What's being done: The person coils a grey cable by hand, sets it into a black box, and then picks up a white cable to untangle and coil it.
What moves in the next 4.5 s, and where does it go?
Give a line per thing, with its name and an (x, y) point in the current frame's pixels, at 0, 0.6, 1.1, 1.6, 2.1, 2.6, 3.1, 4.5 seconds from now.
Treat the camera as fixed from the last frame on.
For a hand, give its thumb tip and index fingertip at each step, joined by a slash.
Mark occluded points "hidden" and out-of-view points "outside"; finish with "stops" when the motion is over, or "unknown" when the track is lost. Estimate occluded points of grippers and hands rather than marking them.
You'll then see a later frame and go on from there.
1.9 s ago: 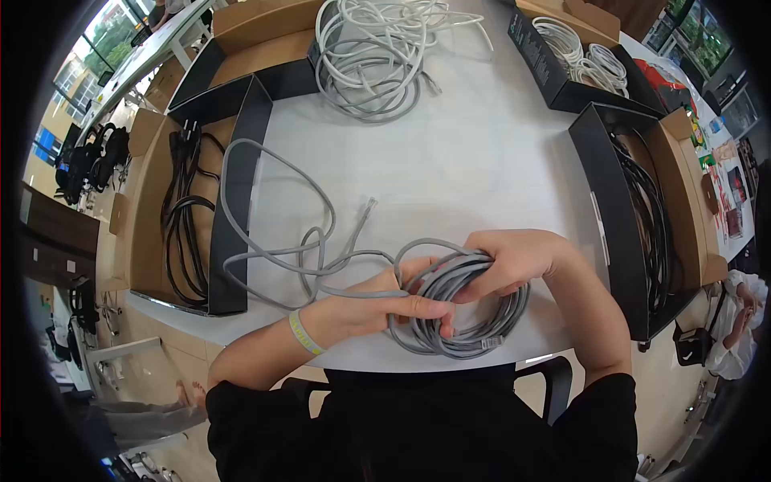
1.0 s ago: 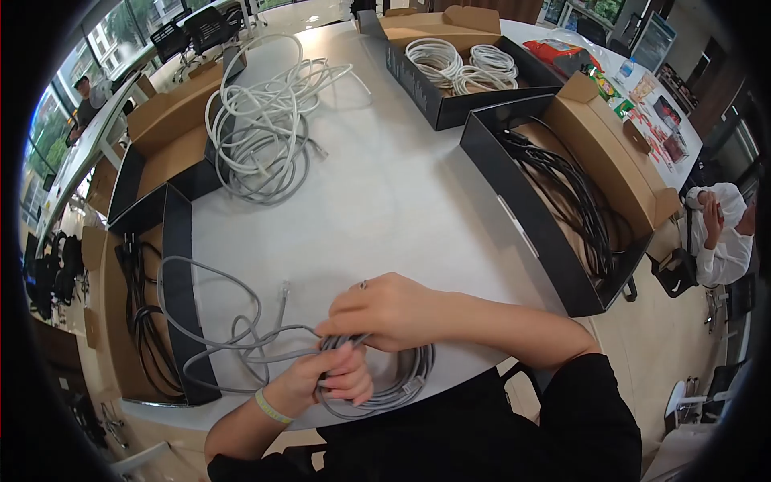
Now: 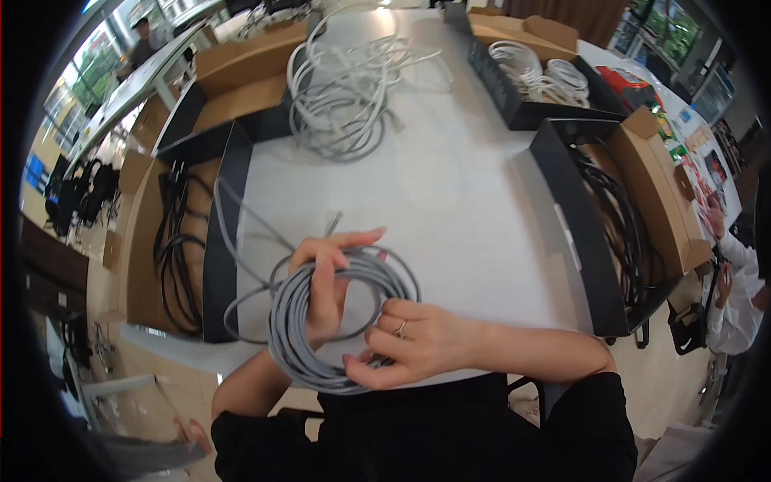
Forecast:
grey network cable: (337, 319) (371, 358) (418, 288) (450, 235) (489, 172) (471, 172) (395, 276) (369, 325)
left hand: (322, 258)/(341, 259) (400, 328)/(416, 295) (375, 274)/(378, 251) (367, 259)/(357, 253) (380, 285)/(357, 278) (372, 275)/(364, 244) (400, 343)/(328, 201) (377, 310)/(340, 312)
right hand: (377, 357)/(356, 358) (389, 336)/(374, 293) (439, 256)/(445, 247) (479, 215)/(486, 189) (516, 153)/(521, 154) (501, 159)/(504, 157) (435, 254)/(422, 231) (386, 384)/(374, 338)

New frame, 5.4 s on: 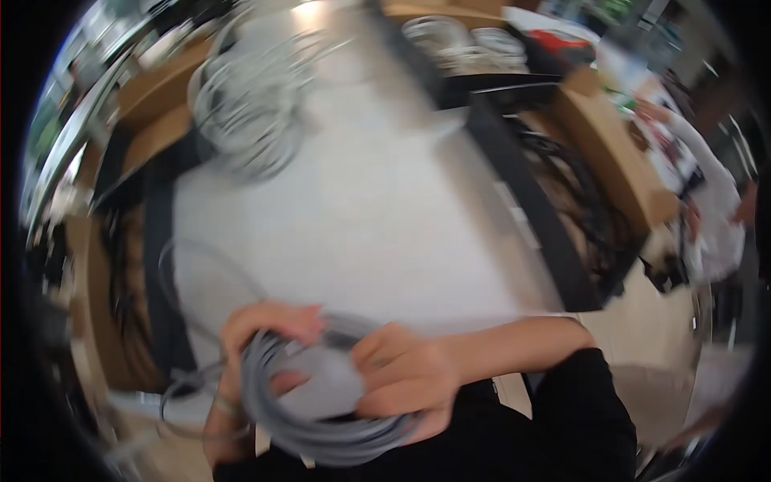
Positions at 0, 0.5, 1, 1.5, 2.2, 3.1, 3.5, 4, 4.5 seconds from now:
grey network cable: (328, 392) (310, 349) (296, 308) (286, 271) hidden (263, 291) (297, 344) (325, 280) (311, 329)
left hand: (310, 386)/(298, 333) (351, 271)/(347, 243) unknown
right hand: (387, 432)/(363, 405) (361, 397)/(329, 364) unknown

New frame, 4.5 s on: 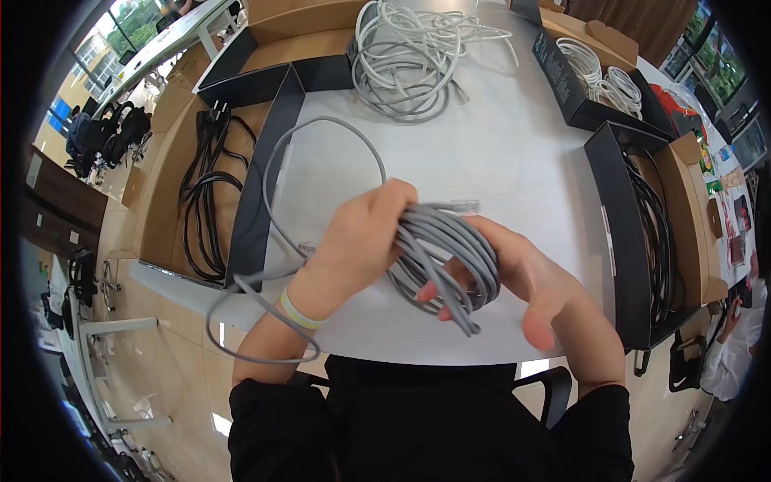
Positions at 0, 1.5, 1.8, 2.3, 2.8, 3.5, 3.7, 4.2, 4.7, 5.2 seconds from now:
grey network cable: (443, 257) (578, 137) (576, 141) (604, 141) (603, 135) (597, 137) (617, 134) (584, 148) (555, 155) (538, 144)
left hand: (401, 230)/(405, 205) (514, 143)/(520, 118) (530, 142)/(527, 123) (389, 5)/(428, 19) (484, 267)/(506, 233) (517, 270)/(487, 269) (460, 203)/(426, 201) (545, 162)/(519, 41) (559, 218)/(523, 77) (514, 117)/(507, 144)
right hand: (526, 355)/(437, 240) (608, 138)/(606, 139) (601, 138)/(598, 141) (593, 153)/(592, 161) (601, 145)/(600, 150) (606, 150)/(602, 154) (619, 147)/(613, 151) (617, 139)/(607, 140) (587, 149)/(581, 152) (591, 154)/(564, 147)

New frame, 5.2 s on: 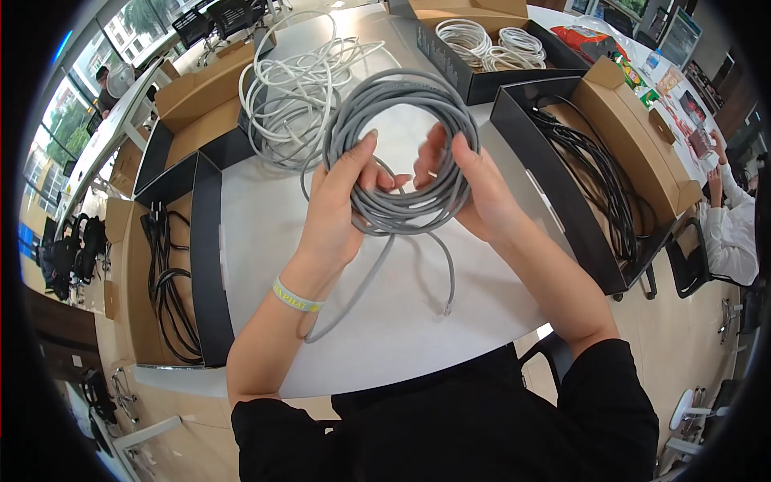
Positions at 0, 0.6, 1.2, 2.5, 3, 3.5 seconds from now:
grey network cable: (401, 153) (334, 132) (274, 118) (249, 187) (348, 246) (374, 223)
left hand: (366, 140)/(370, 168) (284, 126)/(279, 159) (220, 106)/(213, 134) (163, 174)/(186, 180) (310, 192)/(287, 167) (284, 161)/(239, 125)
right hand: (460, 138)/(436, 141) (388, 224)/(385, 209) (466, 127)/(470, 126) (441, 150)/(441, 144) (381, 227)/(372, 202) (377, 178)/(374, 200)

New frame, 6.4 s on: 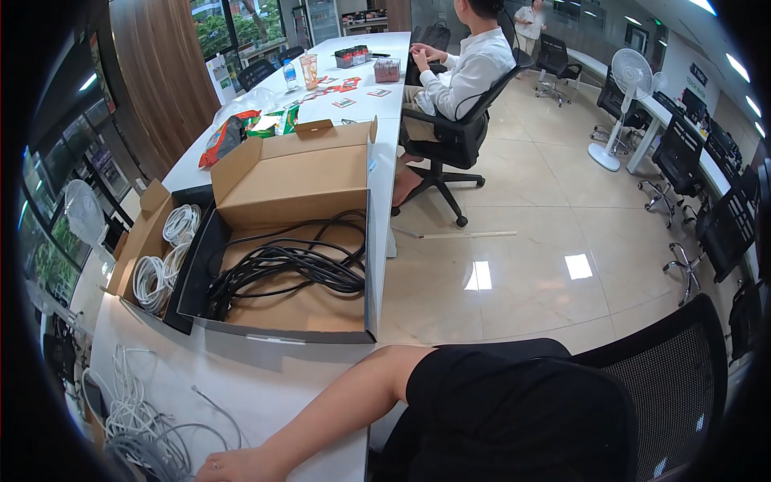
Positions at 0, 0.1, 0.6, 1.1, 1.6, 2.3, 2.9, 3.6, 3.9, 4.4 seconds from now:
grey network cable: (151, 457) (154, 455) hidden hidden hidden (192, 457) (174, 458) outside (247, 476) (183, 477)
right hand: outside outside (205, 447)/(208, 424) (173, 383)/(197, 376) (160, 369)/(182, 380) (215, 469)/(167, 430) outside/(169, 438) (193, 394)/(199, 379) (179, 384)/(192, 375) (199, 451)/(185, 453)

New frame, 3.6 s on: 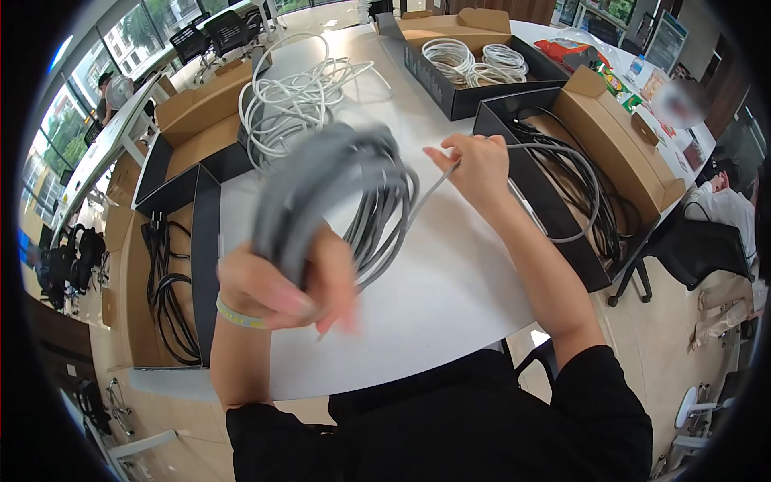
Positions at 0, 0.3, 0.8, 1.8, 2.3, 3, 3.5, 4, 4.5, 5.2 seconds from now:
grey network cable: (337, 211) (392, 256) (324, 183) (383, 222) (377, 217) (363, 207) (392, 166) (383, 208) (374, 202) (404, 233)
left hand: (279, 322)/(315, 333) (411, 341)/(397, 293) (402, 225)/(377, 174) (421, 275)/(423, 276) (404, 284)/(368, 267) (375, 260)/(360, 245) (458, 265)/(465, 217) (368, 227)/(391, 172) (358, 193)/(350, 148) (389, 231)/(387, 237)
right hand: (429, 154)/(448, 154) (441, 136)/(461, 146) (410, 193)/(391, 175) (387, 219)/(400, 208) (393, 165)/(391, 185) (387, 206)/(397, 180) (401, 189)/(401, 162) (393, 236)/(403, 209) (406, 239)/(405, 208) (414, 216)/(409, 200)

